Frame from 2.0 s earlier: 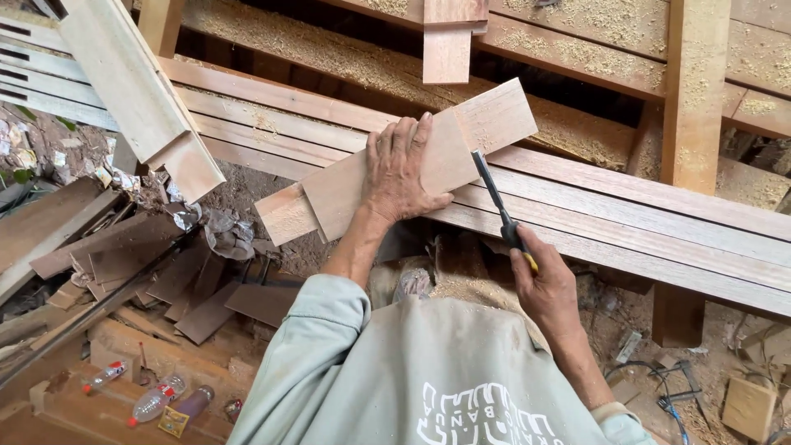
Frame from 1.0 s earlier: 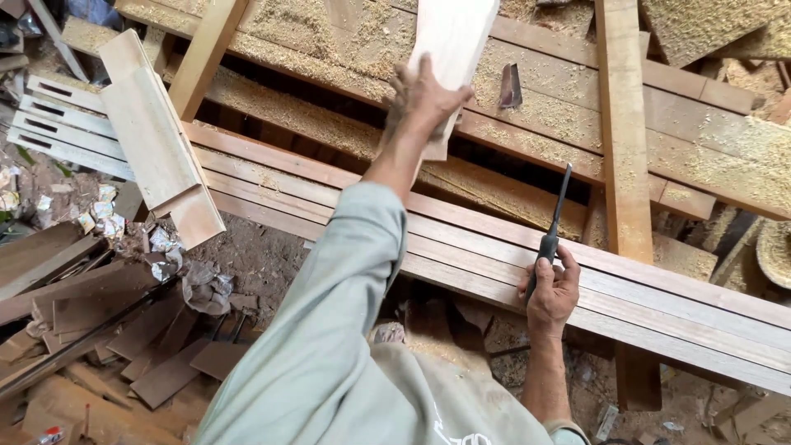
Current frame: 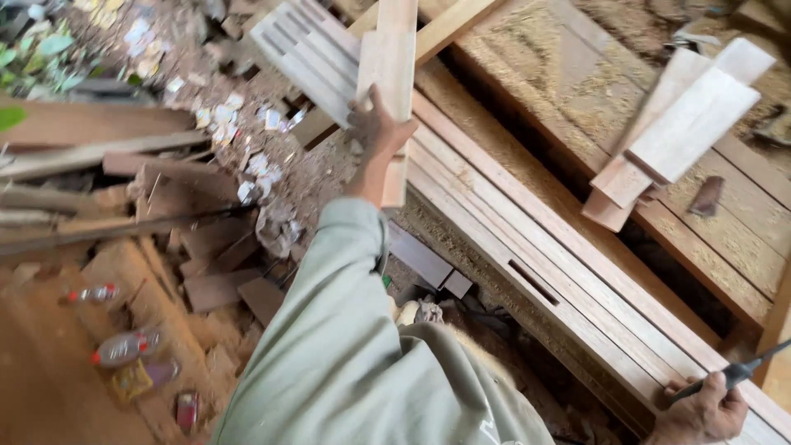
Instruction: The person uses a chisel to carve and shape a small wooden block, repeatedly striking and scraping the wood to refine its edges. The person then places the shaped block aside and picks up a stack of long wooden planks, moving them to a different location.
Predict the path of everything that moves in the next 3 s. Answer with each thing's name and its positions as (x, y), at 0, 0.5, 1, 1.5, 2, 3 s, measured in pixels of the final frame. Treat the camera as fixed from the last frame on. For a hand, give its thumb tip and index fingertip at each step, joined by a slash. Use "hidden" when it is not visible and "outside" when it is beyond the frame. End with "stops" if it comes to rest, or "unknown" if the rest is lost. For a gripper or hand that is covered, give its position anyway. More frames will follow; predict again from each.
chisel with black and yellow handle: (739, 371) (740, 375) (578, 362) (547, 355) (543, 351) (555, 355)
short wooden block with tenon ends: (388, 93) (490, 236) (495, 236) (496, 225) stops
left hand: (410, 129)/(371, 88) (450, 262)/(493, 220) (498, 276)/(543, 234) (557, 252)/(557, 212) (559, 238)/(556, 215) (561, 238)/(555, 214)
right hand: (722, 374)/(720, 376) (716, 381)/(713, 384) (564, 381)/(579, 372) (532, 381)/(556, 366) (528, 376)/(550, 361) (541, 383)/(563, 367)

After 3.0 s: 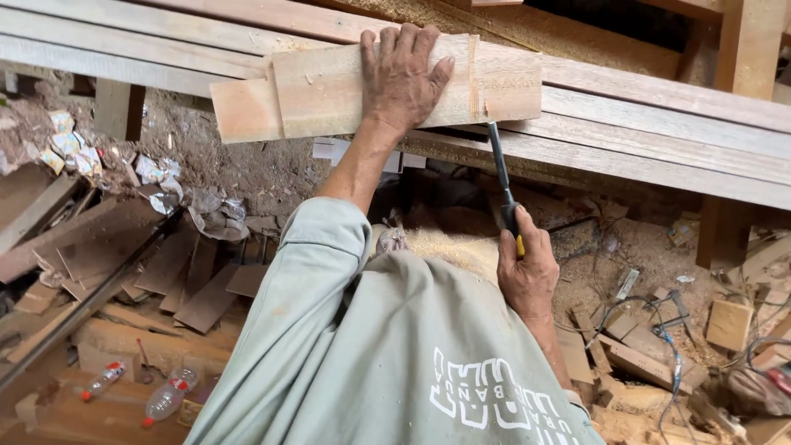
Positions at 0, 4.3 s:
chisel with black and yellow handle: (508, 200) (524, 160)
short wooden block with tenon ends: (374, 87) (383, 108)
right hand: (507, 235)/(521, 208) (525, 196)/(533, 166)

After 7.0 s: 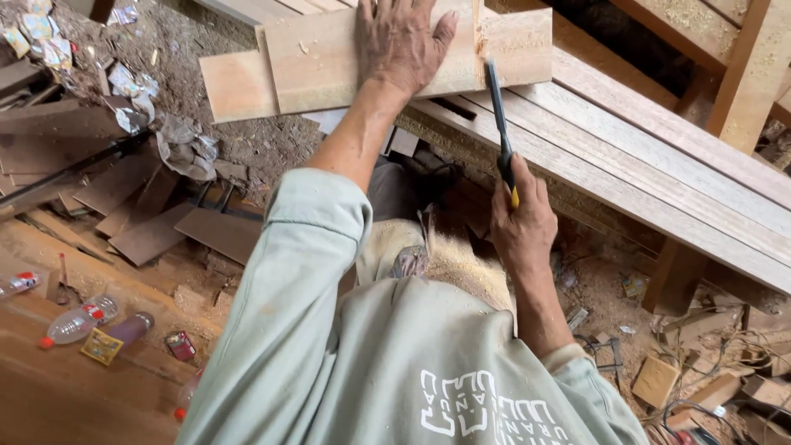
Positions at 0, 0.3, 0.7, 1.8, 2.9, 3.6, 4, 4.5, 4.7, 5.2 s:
chisel with black and yellow handle: (504, 146) (503, 161) (501, 155) (596, 218) (613, 223) (656, 136) (626, 164) (621, 216) (613, 231) (524, 164)
short wooden block with tenon ends: (372, 56) (374, 58) (373, 53) (374, 61) (360, 42) (369, 47) (369, 52) (391, 24) (394, 40) (400, 50)
right hand: (499, 185)/(514, 154) (497, 187)/(513, 156) (496, 195)/(512, 164) (559, 241)/(601, 230) (610, 225)/(635, 229) (710, 109)/(708, 110) (633, 154)/(647, 151) (628, 230)/(635, 203) (680, 320)/(616, 228) (502, 208)/(532, 162)

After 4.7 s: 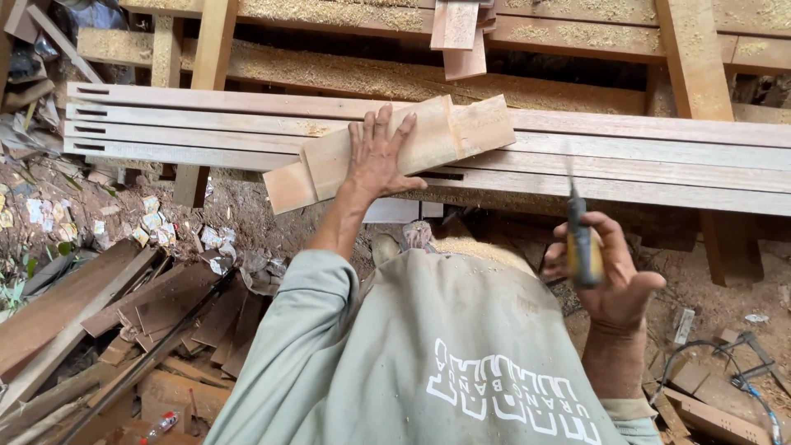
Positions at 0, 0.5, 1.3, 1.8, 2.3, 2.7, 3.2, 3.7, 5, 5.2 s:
chisel with black and yellow handle: (577, 222) (508, 195) (471, 156) (535, 178) (543, 207) (518, 197) (489, 184) (488, 161) (474, 125) (484, 142)
short wooden block with tenon ends: (386, 148) (391, 153) (387, 152) (382, 129) (368, 108) (388, 138) stops
left hand: (427, 185)/(411, 113) (434, 178)/(420, 113) (431, 177)/(419, 113) (429, 137)/(418, 102) (386, 63)/(373, 77) (408, 97)/(400, 106) stops
right hand: (649, 272)/(586, 219) (507, 234)/(514, 192) (475, 179)/(471, 154) (519, 210)/(545, 184) (536, 230)/(550, 211) (524, 227)/(533, 201) (497, 211)/(499, 185) (498, 185)/(498, 160) (486, 154)/(483, 133) (492, 167)/(490, 145)

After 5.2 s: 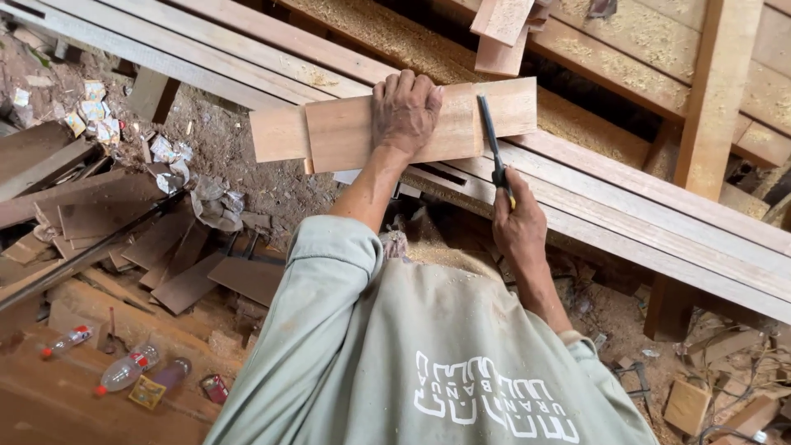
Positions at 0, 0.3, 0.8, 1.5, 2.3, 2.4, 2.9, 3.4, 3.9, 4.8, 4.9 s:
chisel with black and yellow handle: (498, 164) (493, 168) (486, 155) (584, 229) (527, 226) (524, 228) (533, 201) (498, 191) (520, 228) (508, 246) (509, 247)
short wooden block with tenon ends: (393, 125) (389, 128) (392, 126) (370, 85) (350, 96) (358, 100) (411, 149) stops
left hand: (432, 92)/(423, 96) (433, 94)/(422, 98) (435, 93)/(424, 96) (416, 91)/(364, 39) (343, 135)/(404, 80) (361, 130)/(408, 80) (449, 194)/(434, 106) (451, 195)/(436, 107) (482, 145)/(477, 100) (489, 109)/(480, 113) (488, 99)/(481, 109)
right hand: (499, 193)/(504, 168) (497, 192)/(502, 169) (488, 184)/(492, 162) (564, 252)/(590, 243) (510, 251)/(523, 237) (509, 254)/(521, 240) (513, 231)/(535, 213) (498, 220)/(518, 201) (510, 259)/(526, 241) (506, 281)/(521, 257) (507, 282)/(521, 258)

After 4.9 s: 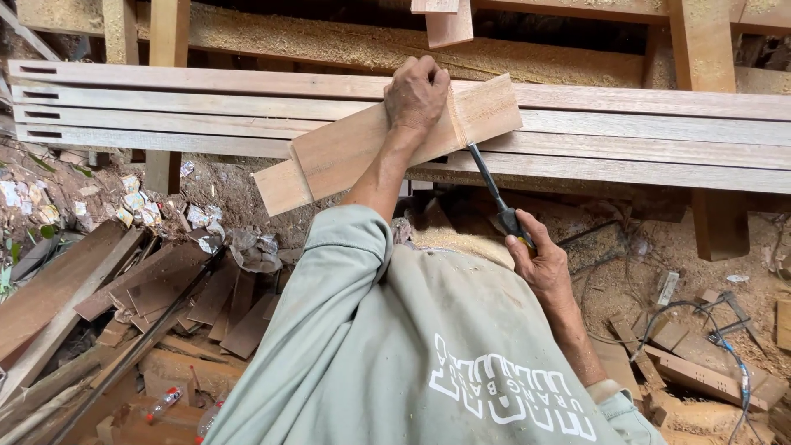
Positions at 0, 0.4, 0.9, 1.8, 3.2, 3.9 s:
chisel with black and yellow handle: (502, 206) (503, 206) (499, 181) (481, 159) (474, 136) (564, 187)
left hand: (439, 71)/(436, 83) (420, 65)/(409, 57) (421, 74)/(418, 87) (421, 72)/(419, 84) (420, 74)/(419, 85) (409, 180)/(408, 110)
right hand: (510, 241)/(518, 214) (514, 240)/(520, 212) (507, 212)/(512, 184) (494, 192)/(496, 167) (489, 172)/(490, 149) (555, 215)/(579, 197)

